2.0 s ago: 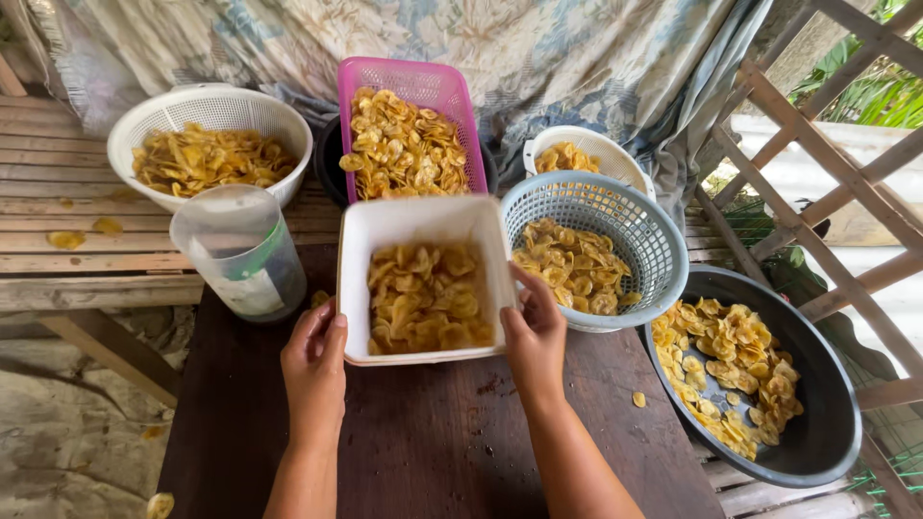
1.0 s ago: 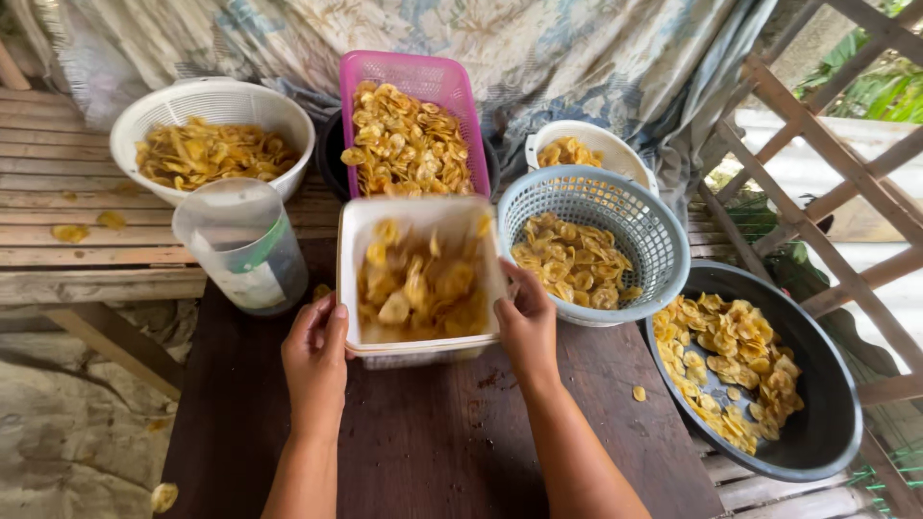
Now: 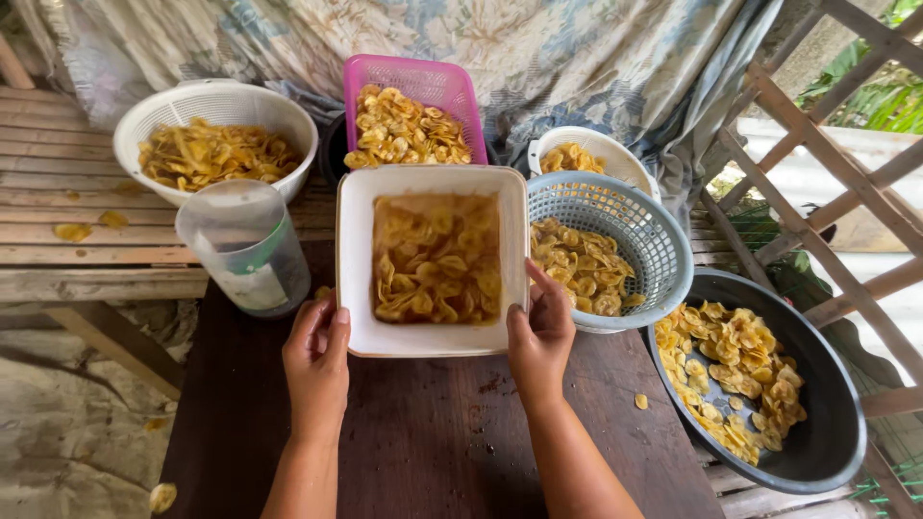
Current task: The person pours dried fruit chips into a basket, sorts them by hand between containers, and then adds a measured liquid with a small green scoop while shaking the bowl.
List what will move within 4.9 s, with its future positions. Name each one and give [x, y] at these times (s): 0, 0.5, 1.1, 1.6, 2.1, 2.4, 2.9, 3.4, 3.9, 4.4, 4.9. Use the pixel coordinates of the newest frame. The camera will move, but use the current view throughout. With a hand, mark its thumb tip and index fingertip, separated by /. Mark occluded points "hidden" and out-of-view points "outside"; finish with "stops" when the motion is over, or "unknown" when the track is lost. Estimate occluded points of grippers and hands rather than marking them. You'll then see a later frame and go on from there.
white square plastic tub of chips: [433, 261] [430, 268] [433, 262] [430, 266] [421, 282] [420, 273] [420, 283] [417, 287] [417, 276] [424, 265] [425, 259]
right hand: [513, 309]/[523, 264] [513, 308]/[521, 262] [512, 311]/[520, 263] [513, 307]/[520, 261] [505, 310]/[510, 266] [504, 309]/[510, 264] [503, 312]/[507, 267] [500, 311]/[505, 266] [497, 308]/[500, 267] [504, 312]/[511, 265] [509, 303]/[518, 259]

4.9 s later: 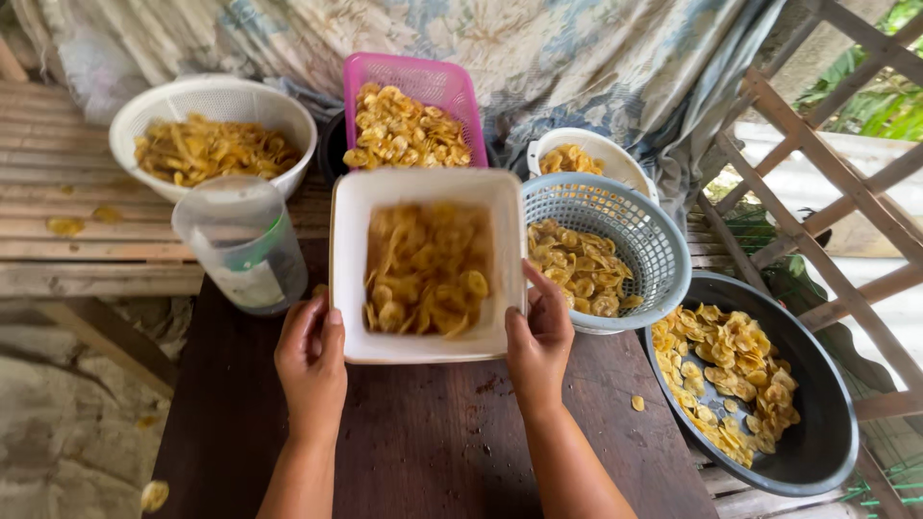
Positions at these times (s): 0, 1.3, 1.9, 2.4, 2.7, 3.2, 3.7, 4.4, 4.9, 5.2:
white square plastic tub of chips: [427, 265] [422, 288] [430, 269] [421, 282] [428, 272] [426, 282] [422, 292] [430, 269] stops

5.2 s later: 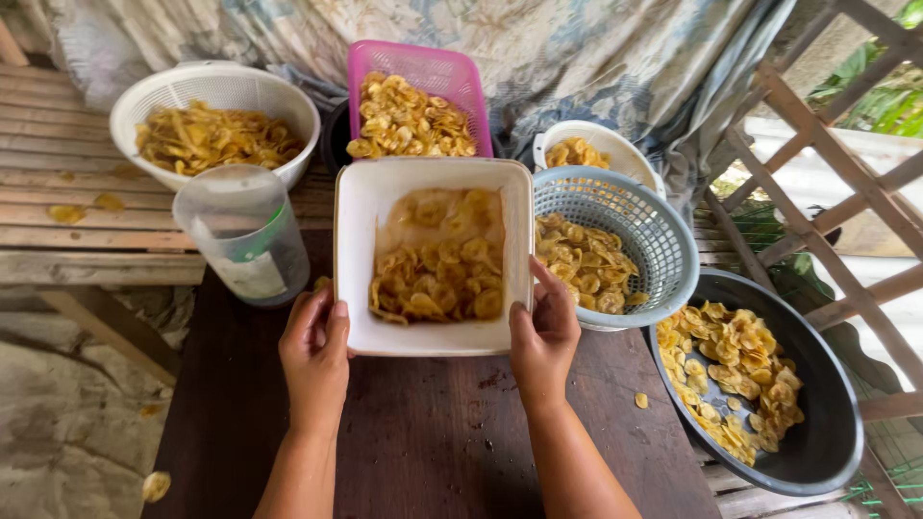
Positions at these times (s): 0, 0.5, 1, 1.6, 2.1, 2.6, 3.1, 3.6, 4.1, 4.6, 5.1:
white square plastic tub of chips: [434, 257] [427, 260] [423, 273] [427, 265] [419, 272] [421, 278] [416, 283] [419, 268] [426, 262] [424, 264] [419, 273]
right hand: [514, 308]/[525, 264] [510, 305]/[521, 259] [507, 307]/[515, 262] [509, 307]/[520, 263] [506, 306]/[515, 261] [508, 310]/[513, 268] [500, 309]/[505, 264] [500, 306]/[505, 262] [507, 311]/[515, 262] stops

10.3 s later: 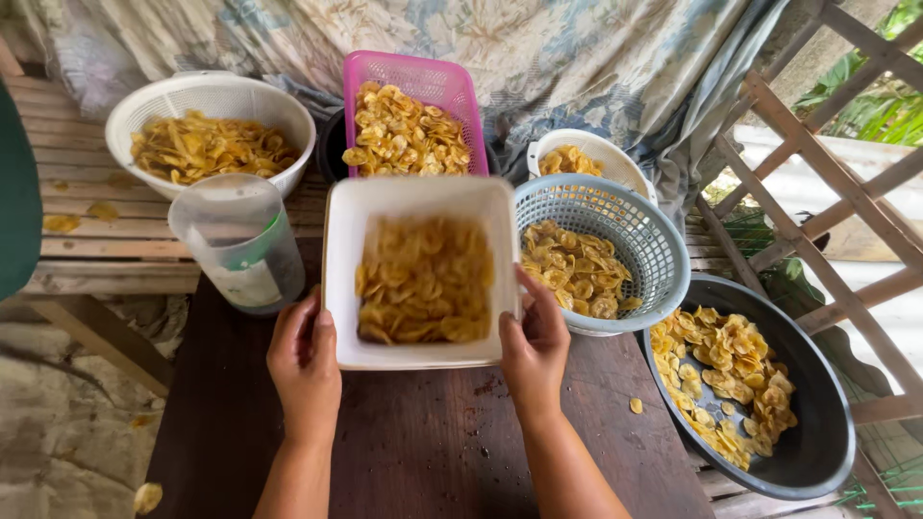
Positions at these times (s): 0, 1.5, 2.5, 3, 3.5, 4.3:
white square plastic tub of chips: [420, 272] [415, 287] [431, 272] [422, 278] [418, 295] [416, 298]

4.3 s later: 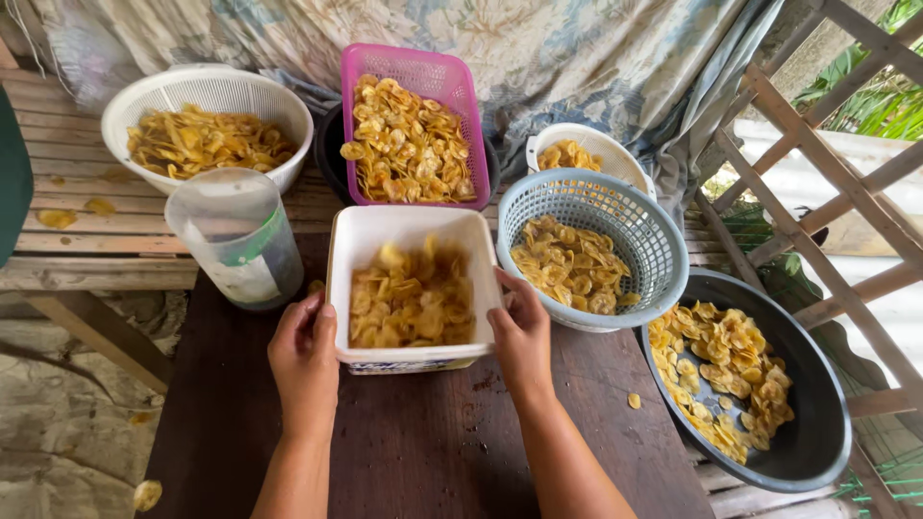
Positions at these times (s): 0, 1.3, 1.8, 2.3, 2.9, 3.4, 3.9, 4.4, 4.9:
white square plastic tub of chips: [411, 288] [414, 269] [424, 263] [420, 258] [427, 262] [421, 260] [418, 266] [420, 278] [414, 279]

